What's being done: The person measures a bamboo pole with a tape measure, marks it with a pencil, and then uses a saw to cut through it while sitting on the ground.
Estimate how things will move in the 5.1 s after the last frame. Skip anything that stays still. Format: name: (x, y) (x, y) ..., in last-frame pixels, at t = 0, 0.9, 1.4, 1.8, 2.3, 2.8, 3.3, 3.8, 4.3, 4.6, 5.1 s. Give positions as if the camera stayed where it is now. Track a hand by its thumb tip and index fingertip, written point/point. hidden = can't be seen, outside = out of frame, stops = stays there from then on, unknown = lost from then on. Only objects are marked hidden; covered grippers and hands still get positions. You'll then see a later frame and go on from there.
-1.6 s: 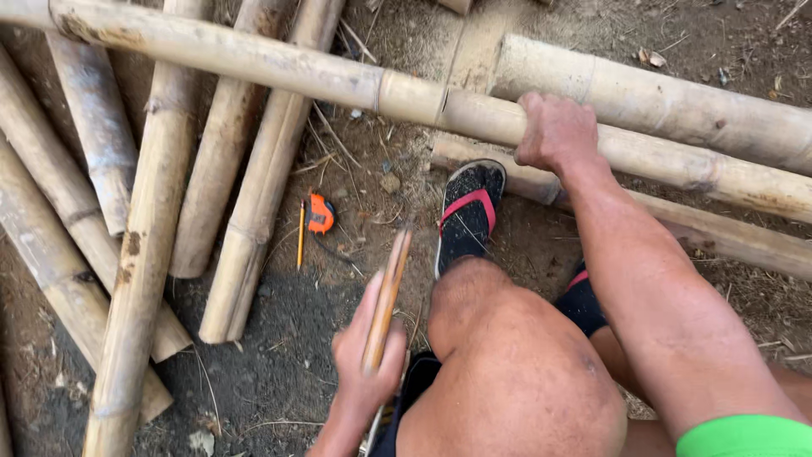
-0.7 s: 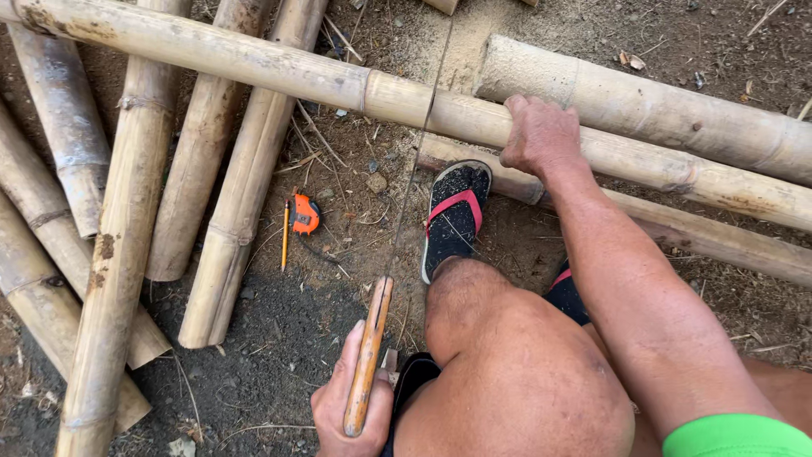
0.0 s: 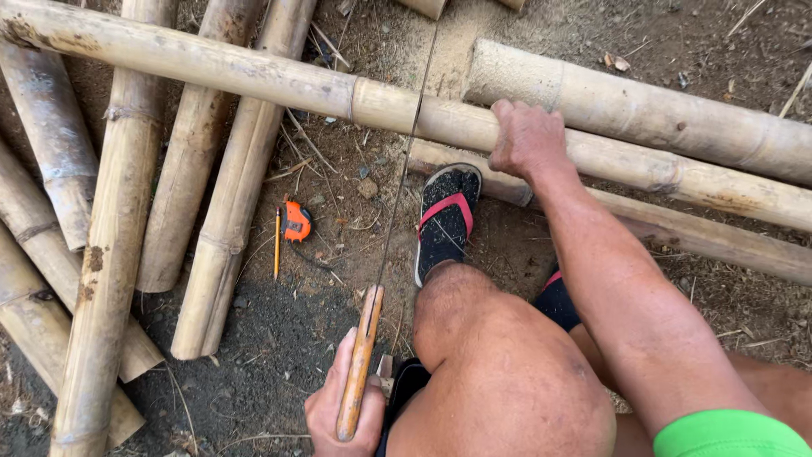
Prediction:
hand saw with wooden handle: (376, 292) (422, 132) (389, 254) (401, 207) (418, 126) (404, 201) (373, 299) (402, 216) (425, 135) (395, 233) (425, 143)
long bamboo pole: (584, 152) (585, 156) (587, 149) (595, 144) (592, 153) (592, 158) (595, 157) (597, 159) stops
left hand: (372, 374)/(350, 322) (418, 205)/(401, 156) (379, 333)/(363, 286) (395, 285)/(376, 237) (414, 206)/(397, 158) (397, 275)/(380, 226) (364, 376)/(347, 327) (395, 291)/(379, 246) (418, 212)/(404, 163) (388, 312)/(370, 264) (416, 220)/(400, 173)
right hand: (510, 152)/(500, 123) (506, 153)/(498, 120) (505, 161)/(499, 111) (503, 163)/(504, 101) (509, 165)/(502, 116) (509, 169)/(503, 123) (508, 171)/(503, 118) (504, 173)/(502, 115) (511, 167)/(506, 126) (514, 153)/(508, 124) (511, 173)/(510, 127)

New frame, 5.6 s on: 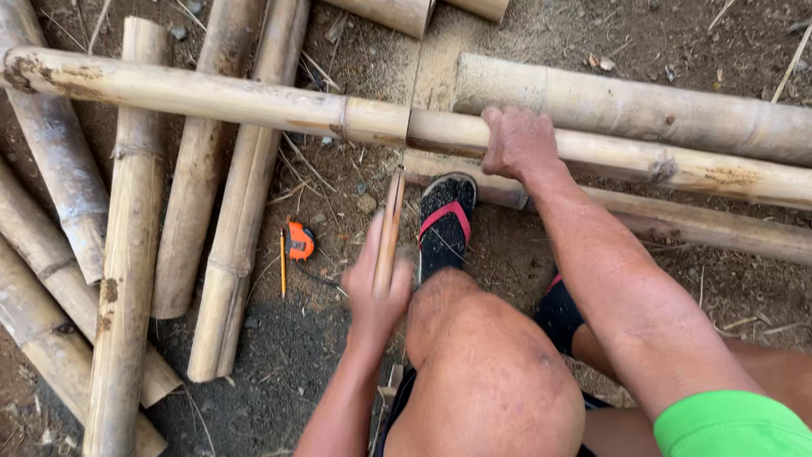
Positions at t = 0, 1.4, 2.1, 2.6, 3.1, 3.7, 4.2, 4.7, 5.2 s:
hand saw with wooden handle: (396, 188) (398, 142) (411, 117) (386, 220) (379, 311) (400, 122) (409, 159) (399, 210) (380, 320)
long bamboo pole: (574, 150) (572, 138) (584, 138) (582, 138) (592, 141) (571, 142) (565, 148) stops
left hand: (396, 262)/(378, 216) (402, 213)/(380, 170) (409, 194)/(390, 149) (386, 291)/(367, 247) (376, 387)/(355, 343) (401, 199)/(382, 153) (412, 237)/(389, 193) (401, 279)/(379, 237) (373, 388)/(358, 347)
right hand: (494, 159)/(491, 128) (493, 153)/(491, 122) (500, 155)/(495, 113) (492, 159)/(493, 117) (502, 159)/(500, 114) (495, 137)/(490, 115) (462, 162)/(459, 124) (454, 163)/(458, 120) (459, 158)/(463, 119)

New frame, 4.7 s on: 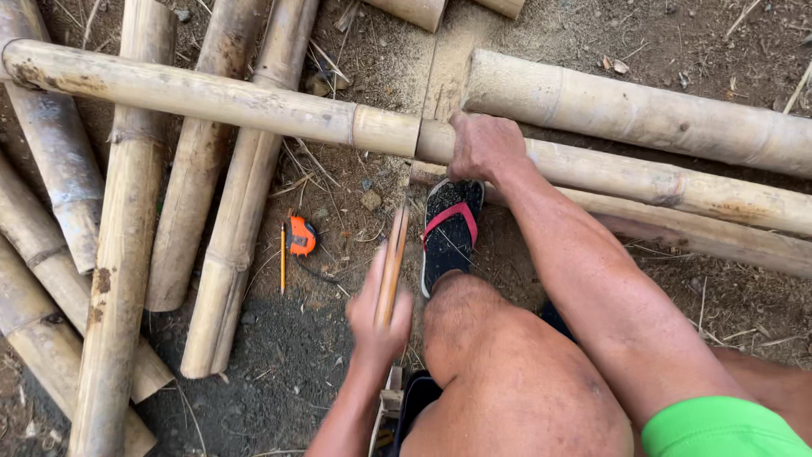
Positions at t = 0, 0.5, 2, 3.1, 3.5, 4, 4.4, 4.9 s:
hand saw with wooden handle: (401, 221) (377, 331) (414, 217) (371, 332) (427, 149) (410, 209) (427, 163) (385, 326)
long bamboo pole: (567, 165) (567, 164) (580, 153) (569, 157) (580, 153) (584, 156) (587, 155) (580, 165)
left hand: (400, 291)/(380, 248) (367, 401)/(354, 358) (411, 284)/(392, 246) (368, 409)/(353, 365) (422, 219)/(405, 174) (408, 288)/(387, 239) (424, 235)/(405, 191) (384, 389)/(369, 356)
right hand: (457, 176)/(462, 134) (463, 172)/(468, 133) (474, 155)/(474, 123) (471, 138)/(470, 126) (476, 143)/(475, 120) (477, 148)/(477, 110) (483, 155)/(487, 123) (480, 166)/(481, 140)

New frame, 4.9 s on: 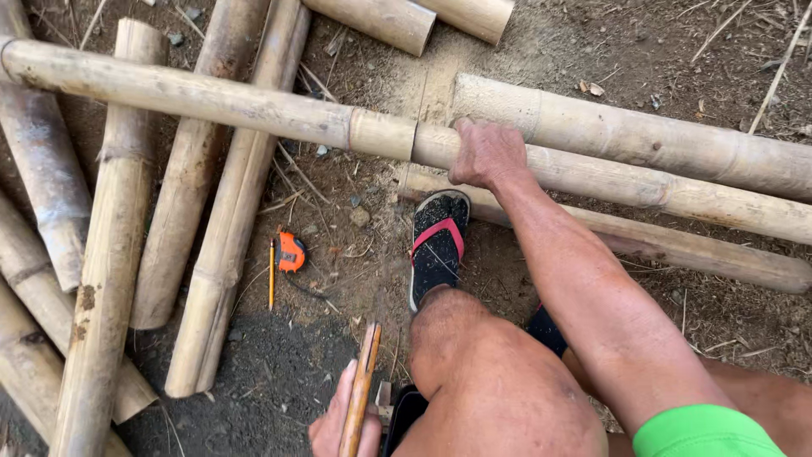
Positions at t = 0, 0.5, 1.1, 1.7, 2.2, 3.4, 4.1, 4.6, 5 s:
hand saw with wooden handle: (373, 330) (386, 284) (388, 270) (381, 320) (385, 285) (405, 187) (378, 298) (404, 210) (406, 217)
long bamboo pole: (565, 170) (573, 157) (571, 161) (579, 160) (569, 166) (570, 171) (564, 168) (573, 172) (567, 177)
left hand: (372, 394)/(356, 360) (382, 365)/(361, 319) (379, 351)/(362, 303) (369, 390)/(352, 348) (378, 368)/(358, 319) (402, 249)/(382, 203) (371, 378)/(352, 334) (401, 283)/(380, 239) (403, 293)/(386, 250)
right hand: (467, 173)/(468, 147) (480, 149)/(474, 131) (481, 153)/(479, 138) (479, 160)/(483, 140) (472, 161)/(473, 146) (467, 158)/(464, 125) (469, 167)/(468, 147) (479, 162)/(471, 150) (472, 166)/(469, 148)

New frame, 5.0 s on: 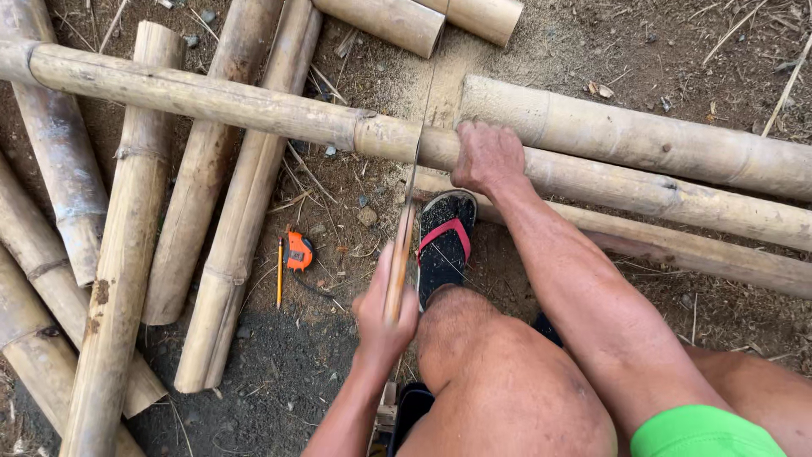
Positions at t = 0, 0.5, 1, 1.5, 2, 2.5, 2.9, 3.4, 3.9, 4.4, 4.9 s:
hand saw with wooden handle: (407, 216) (379, 312) (374, 323) (401, 227) (410, 173) (406, 175) (375, 317) (409, 177) (377, 327) (404, 206) (416, 174)
long bamboo pole: (566, 176) (566, 170) (567, 167) (571, 163) (566, 181) (559, 177) (565, 159) (566, 181) (571, 175) (568, 176) (575, 179)
left hand: (405, 290)/(388, 248) (372, 381)/(354, 340) (368, 397)/(350, 352) (397, 302)/(377, 258) (403, 239)/(383, 194) (407, 253)/(387, 214) (370, 391)/(350, 346) (406, 245)/(389, 202) (381, 392)/(357, 354) (397, 287)/(379, 242) (411, 232)/(392, 185)
right hand: (472, 166)/(470, 148) (476, 153)/(470, 142) (474, 153)/(471, 137) (477, 154)/(472, 136) (466, 159)/(460, 137) (464, 157)/(457, 139) (476, 145)/(467, 123) (465, 183)/(466, 152) (476, 168)/(476, 144) (472, 156)/(476, 147) (475, 160)/(470, 134)

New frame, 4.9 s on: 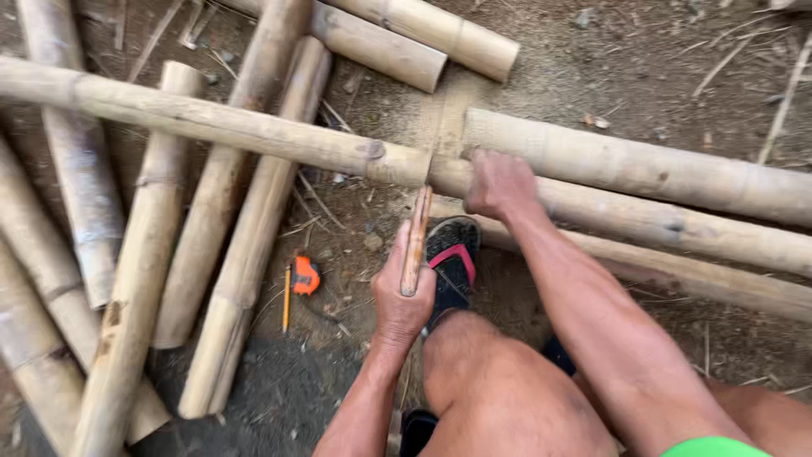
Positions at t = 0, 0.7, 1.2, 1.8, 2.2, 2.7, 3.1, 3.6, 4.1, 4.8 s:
hand saw with wooden handle: (424, 197) (414, 236) (430, 192) (431, 198) (410, 260) (394, 318) (404, 289) (418, 225) (347, 313) (394, 273)
long bamboo pole: (577, 204) (570, 196) (581, 207) (580, 207) (575, 200) (576, 198) (581, 195) (582, 216) (611, 207) (631, 273)
left hand: (418, 251)/(401, 206) (412, 313)/(393, 270) (426, 250)/(406, 205) (422, 261)/(405, 218) (402, 336)/(383, 288) (376, 399)/(358, 349) (393, 376)/(372, 322) (411, 295)/(393, 253) (349, 406)/(324, 360) (363, 360)/(368, 353)
right hand: (481, 184)/(476, 161) (477, 183)/(475, 167) (482, 193)/(479, 164) (489, 189)/(481, 168) (481, 187)/(477, 161) (480, 187)/(481, 161) (490, 176)/(486, 162) (485, 191)/(479, 187) (508, 180)/(507, 165) (551, 215)/(546, 186)

